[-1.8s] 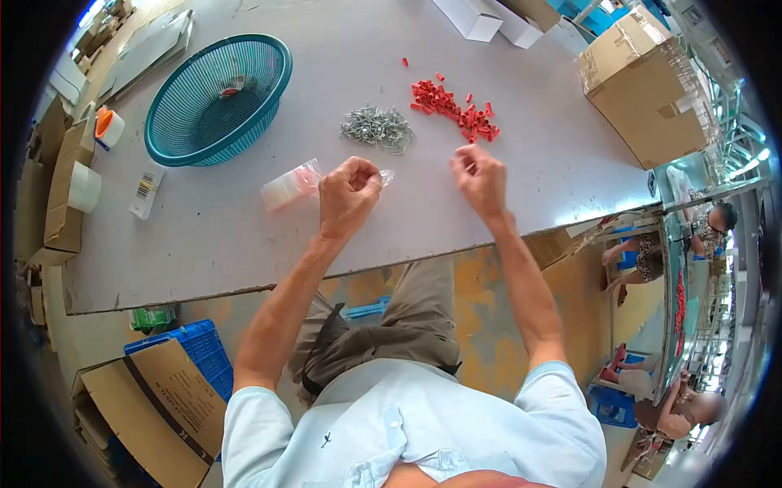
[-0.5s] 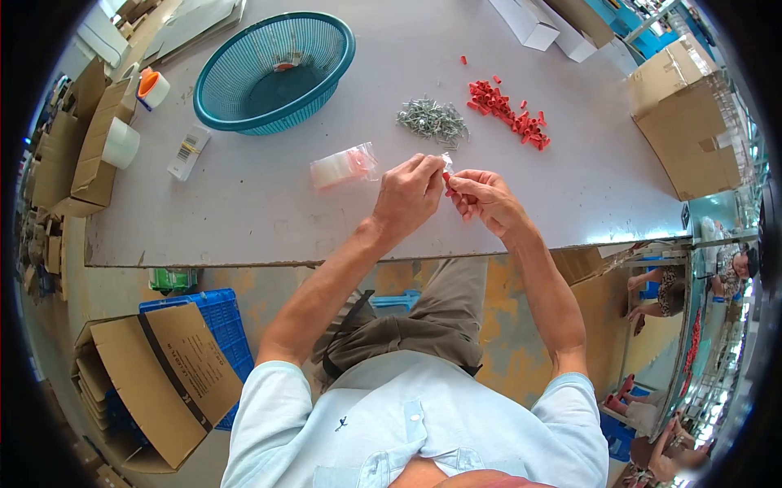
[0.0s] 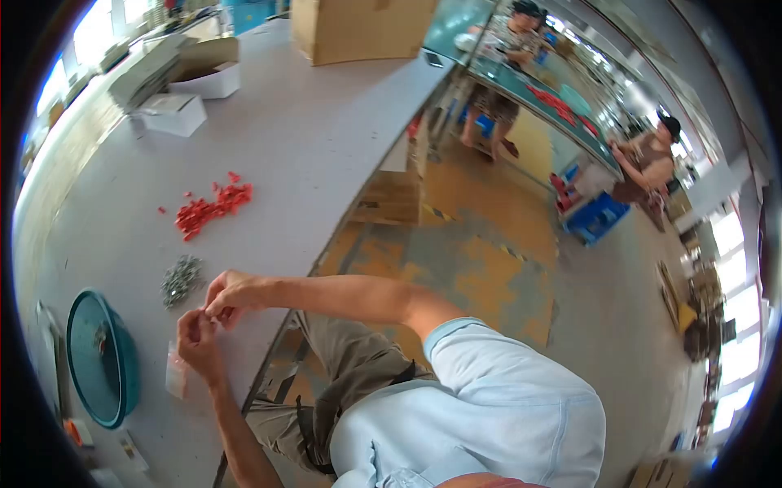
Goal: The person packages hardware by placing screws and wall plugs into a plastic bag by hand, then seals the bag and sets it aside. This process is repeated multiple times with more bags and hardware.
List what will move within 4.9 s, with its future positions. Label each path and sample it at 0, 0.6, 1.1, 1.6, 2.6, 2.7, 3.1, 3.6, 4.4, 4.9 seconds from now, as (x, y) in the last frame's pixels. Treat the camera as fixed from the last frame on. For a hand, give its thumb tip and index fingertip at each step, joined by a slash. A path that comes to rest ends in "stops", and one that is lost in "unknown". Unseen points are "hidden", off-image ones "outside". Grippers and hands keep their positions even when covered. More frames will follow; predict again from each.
right hand: (208, 311)/(209, 309) (221, 310)/(222, 304) (212, 304)/(209, 298) (218, 308)/(214, 300) (218, 317)/(219, 312) (219, 320)/(220, 315) (220, 319)/(221, 315) (218, 307)/(218, 308) (400, 143)/(401, 140) (213, 315)/(210, 305)

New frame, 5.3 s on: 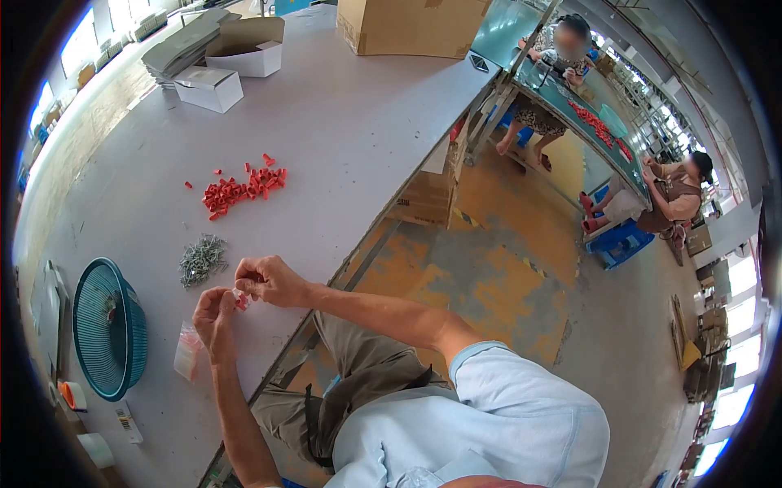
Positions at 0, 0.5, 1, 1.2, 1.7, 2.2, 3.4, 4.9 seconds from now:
small clear zip bag: (241, 299) (241, 297) (238, 299) (236, 301) (262, 274) (124, 315) stops
small clear zip bag: hidden hidden hidden hidden hidden hidden (188, 341) (222, 306)
few red wall plugs: (241, 303) (241, 302) (239, 303) (240, 305) (243, 290) (114, 343) (114, 343) hidden
left hand: (229, 292)/(229, 290) (230, 293)/(230, 293) (231, 295)/(230, 294) (232, 293)/(232, 294) (211, 318)/(209, 316) (213, 371)/(205, 373) (202, 360)/(191, 347) (222, 307)/(221, 306)
right hand: (240, 286)/(240, 285) (242, 289)/(242, 288) (242, 294)/(242, 292) (245, 290)/(243, 289) (241, 288)/(240, 291) (137, 307)/(137, 304) (193, 341)/(192, 329) (234, 286)/(236, 279)

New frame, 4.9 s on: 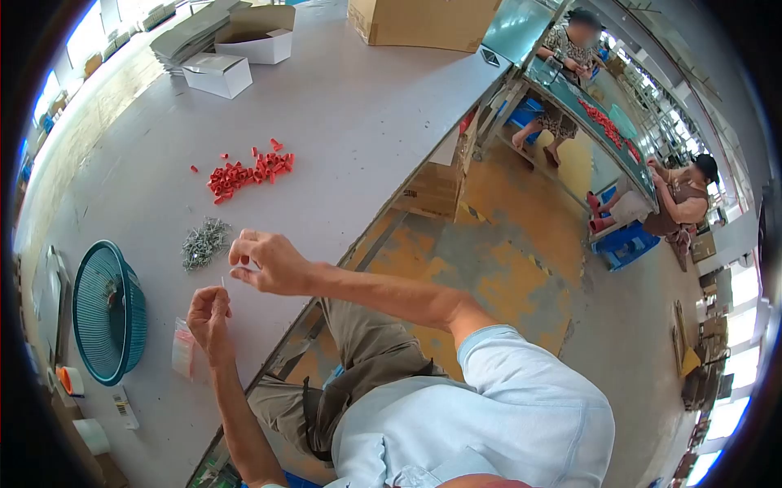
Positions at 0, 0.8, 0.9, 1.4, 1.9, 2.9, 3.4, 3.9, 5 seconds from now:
small clear zip bag: (224, 290) (219, 290) (218, 290) (215, 290) (221, 284) (207, 283) (203, 283) (207, 286) (214, 284)
few silver screws: hidden hidden hidden hidden hidden (211, 245) (215, 247) (206, 286) (216, 285)
left hand: (223, 291)/(223, 290) (224, 290)/(226, 290) (218, 288)/(222, 289) (216, 292)/(213, 292) (219, 292)/(219, 287) (202, 288)/(197, 284) (199, 289)/(195, 285) (201, 290)/(200, 287) (207, 289)/(206, 284)
right hand: (236, 269)/(238, 262) (225, 281)/(225, 282) (226, 280)/(223, 280) (219, 287)/(219, 285) (228, 294)/(229, 291) (210, 245)/(210, 238) (205, 235)/(208, 239) (205, 284)/(207, 282) (213, 285)/(212, 280)

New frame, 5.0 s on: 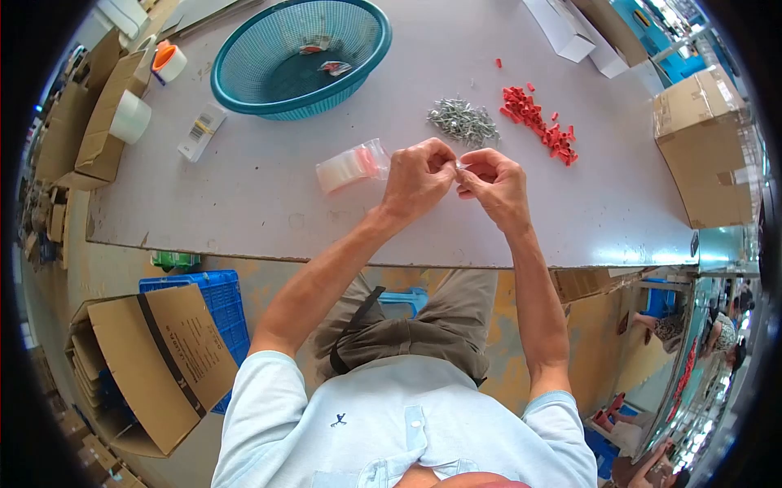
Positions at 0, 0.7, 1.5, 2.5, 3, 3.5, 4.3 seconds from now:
few red wall plugs: hidden hidden (566, 156) (475, 172) (466, 165) (467, 169) (466, 176)
right hand: (460, 169)/(461, 163) (544, 174)/(546, 169) (561, 171)/(561, 165) (476, 167)/(478, 167) (478, 172)/(485, 163) (484, 160)/(480, 155) (477, 172)/(482, 164)

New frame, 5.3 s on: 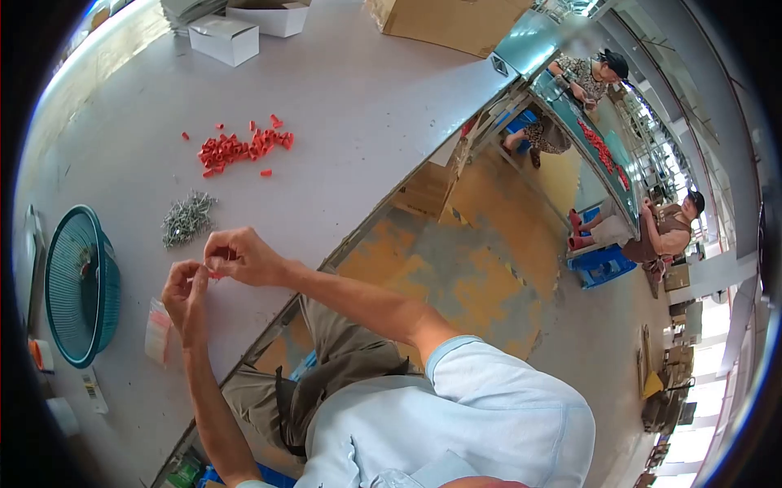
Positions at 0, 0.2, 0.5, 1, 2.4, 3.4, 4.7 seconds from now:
small clear zip bag: (213, 273) (210, 276) (207, 272) (204, 273) (81, 299) stops
small clear zip bag: hidden hidden hidden hidden hidden (154, 320) (216, 267)
few red wall plugs: (215, 276) (212, 279) (209, 275) (207, 274) (81, 300) stops
left hand: (201, 268)/(199, 268) (203, 267)/(202, 268) (200, 270)/(199, 271) (197, 269)/(197, 270) (151, 363)/(144, 364) (169, 341)/(157, 326) (210, 265)/(211, 267)
right hand: (212, 262)/(211, 261) (214, 261)/(213, 260) (215, 259)/(216, 257) (215, 263)/(214, 261) (143, 285)/(146, 282) (163, 317)/(162, 305) (224, 260)/(225, 259)

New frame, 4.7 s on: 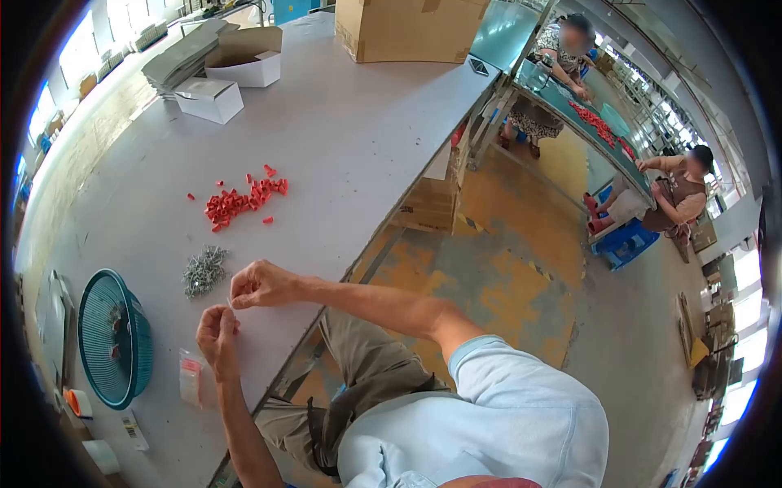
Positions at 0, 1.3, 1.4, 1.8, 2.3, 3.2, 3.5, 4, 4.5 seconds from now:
small clear zip bag: (232, 311) (216, 303) (216, 305) (219, 302) (223, 298) (229, 305) stops
right hand: (238, 304)/(239, 303) (238, 289)/(246, 281) (244, 304)/(253, 299) (227, 301)/(236, 295) (231, 310)/(233, 308) (236, 307)/(231, 304) (244, 307)/(244, 302) stops

